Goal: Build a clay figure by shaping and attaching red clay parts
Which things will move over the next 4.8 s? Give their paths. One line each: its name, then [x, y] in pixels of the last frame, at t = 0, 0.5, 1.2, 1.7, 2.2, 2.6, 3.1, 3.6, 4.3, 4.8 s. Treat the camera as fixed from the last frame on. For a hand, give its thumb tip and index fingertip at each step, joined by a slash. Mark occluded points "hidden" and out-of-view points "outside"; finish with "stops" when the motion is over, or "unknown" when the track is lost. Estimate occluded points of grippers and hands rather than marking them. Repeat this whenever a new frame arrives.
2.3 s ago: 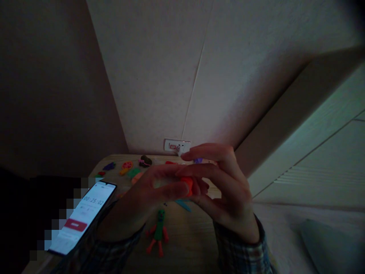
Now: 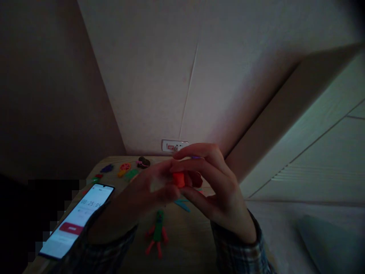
small red clay piece: [179, 180] [181, 173] [181, 174] [181, 176] [179, 178] [178, 188] [185, 181] [186, 182] [185, 181] [186, 184]
left hand: [191, 190]/[199, 183] [190, 167]/[193, 179] [187, 167]/[188, 167] [191, 171]/[193, 183] [193, 181]/[184, 176] [195, 200]/[186, 192] [193, 188]/[199, 187] [189, 176]/[196, 186] [195, 180]/[196, 195] [194, 177]/[201, 180]
right hand: [171, 181]/[167, 173] [175, 173]/[172, 167] [171, 178]/[169, 169] [171, 180]/[171, 170] [172, 181]/[170, 172] [174, 209]/[168, 184] [171, 192]/[170, 183] [172, 180]/[170, 175] [173, 186]/[169, 180] [173, 188]/[174, 174]

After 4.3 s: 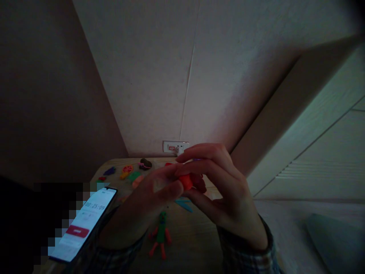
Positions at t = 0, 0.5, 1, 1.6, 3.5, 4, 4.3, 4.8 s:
small red clay piece: [185, 183] [187, 186] [182, 182] [181, 190] [182, 180] [184, 182] stops
left hand: [195, 182]/[198, 197] [195, 178]/[203, 181] [191, 180]/[199, 190] [193, 193]/[196, 198] [196, 185]/[193, 180] [193, 188]/[197, 185] [189, 184]/[193, 181] [184, 189]/[191, 180]
right hand: [174, 187]/[170, 182] [175, 190]/[175, 176] [179, 182]/[174, 178] [173, 200]/[173, 184] [177, 180]/[172, 177] [174, 187]/[171, 177] stops

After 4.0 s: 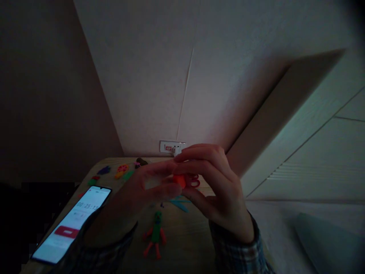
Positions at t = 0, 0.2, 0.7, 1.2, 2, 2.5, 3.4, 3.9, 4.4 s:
left hand: [187, 187]/[191, 184] [184, 182]/[188, 180] [179, 187]/[186, 179] [179, 177]/[185, 180] [180, 178]/[187, 182] [183, 176]/[190, 180] [182, 174]/[186, 174] [183, 175]/[186, 179] [185, 175]/[187, 180]
right hand: [169, 185]/[166, 176] [169, 186]/[168, 178] [168, 187]/[169, 177] [169, 182]/[167, 173] [169, 181]/[164, 175] [174, 177]/[169, 172] [173, 176]/[170, 173] stops

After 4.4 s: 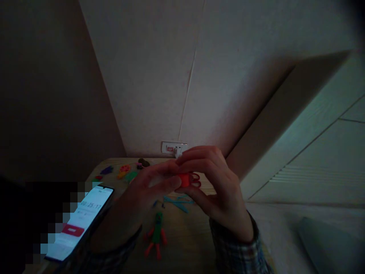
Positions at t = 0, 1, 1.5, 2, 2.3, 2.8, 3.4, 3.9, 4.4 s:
small red clay piece: [184, 180] [179, 176] [174, 176] [177, 177] [177, 176] [174, 171] stops
left hand: [188, 175]/[189, 181] [183, 176]/[183, 181] [183, 174]/[186, 180] [178, 171]/[186, 177] [179, 172]/[183, 174] [186, 171]/[187, 179] [185, 162]/[191, 172] [179, 161]/[190, 159] [179, 164]/[191, 158]
right hand: [174, 177]/[172, 177] [167, 179]/[166, 173] [167, 180]/[166, 176] [171, 178]/[170, 173] [170, 176]/[171, 173] [170, 173]/[169, 169] [172, 168]/[175, 164] [170, 170]/[173, 164] [170, 170]/[171, 165]

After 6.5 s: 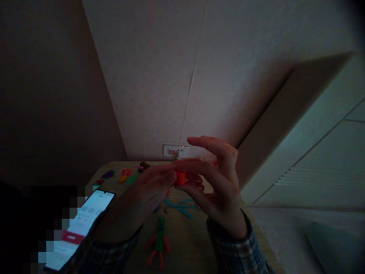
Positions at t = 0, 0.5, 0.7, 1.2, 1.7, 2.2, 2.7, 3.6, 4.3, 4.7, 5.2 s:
left hand: [194, 168]/[206, 180] [191, 175]/[204, 176] [190, 170]/[196, 184] [190, 176]/[205, 179] [189, 175]/[202, 179] [186, 172]/[200, 176] [188, 173]/[205, 176] [188, 176]/[204, 176] [187, 173]/[201, 177] [190, 175]/[203, 174] [188, 171]/[200, 183]

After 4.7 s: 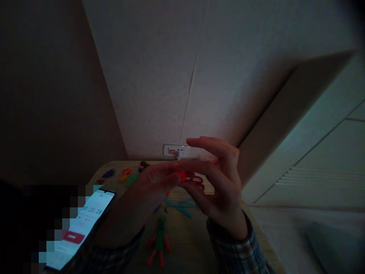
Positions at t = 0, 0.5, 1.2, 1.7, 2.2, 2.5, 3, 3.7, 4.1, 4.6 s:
small red clay piece: [181, 176] [182, 180] [184, 181] [184, 181] [181, 180] [183, 181] [181, 180] [180, 180] [168, 199] [156, 207]
left hand: [191, 174]/[204, 173] [188, 170]/[201, 182] [188, 176]/[195, 178] [194, 177]/[201, 190] [192, 177]/[202, 182] [191, 177]/[202, 180] [187, 171]/[193, 179] [190, 177]/[191, 186] [173, 202]/[169, 197] [158, 205]/[156, 204]
right hand: [181, 172]/[175, 170] [180, 173]/[175, 172] [183, 174]/[175, 173] [183, 172]/[172, 175] [183, 173]/[173, 176] [183, 173]/[176, 178] [180, 176]/[177, 172] [178, 173]/[173, 172] [195, 190]/[192, 185] [167, 234]/[157, 215]

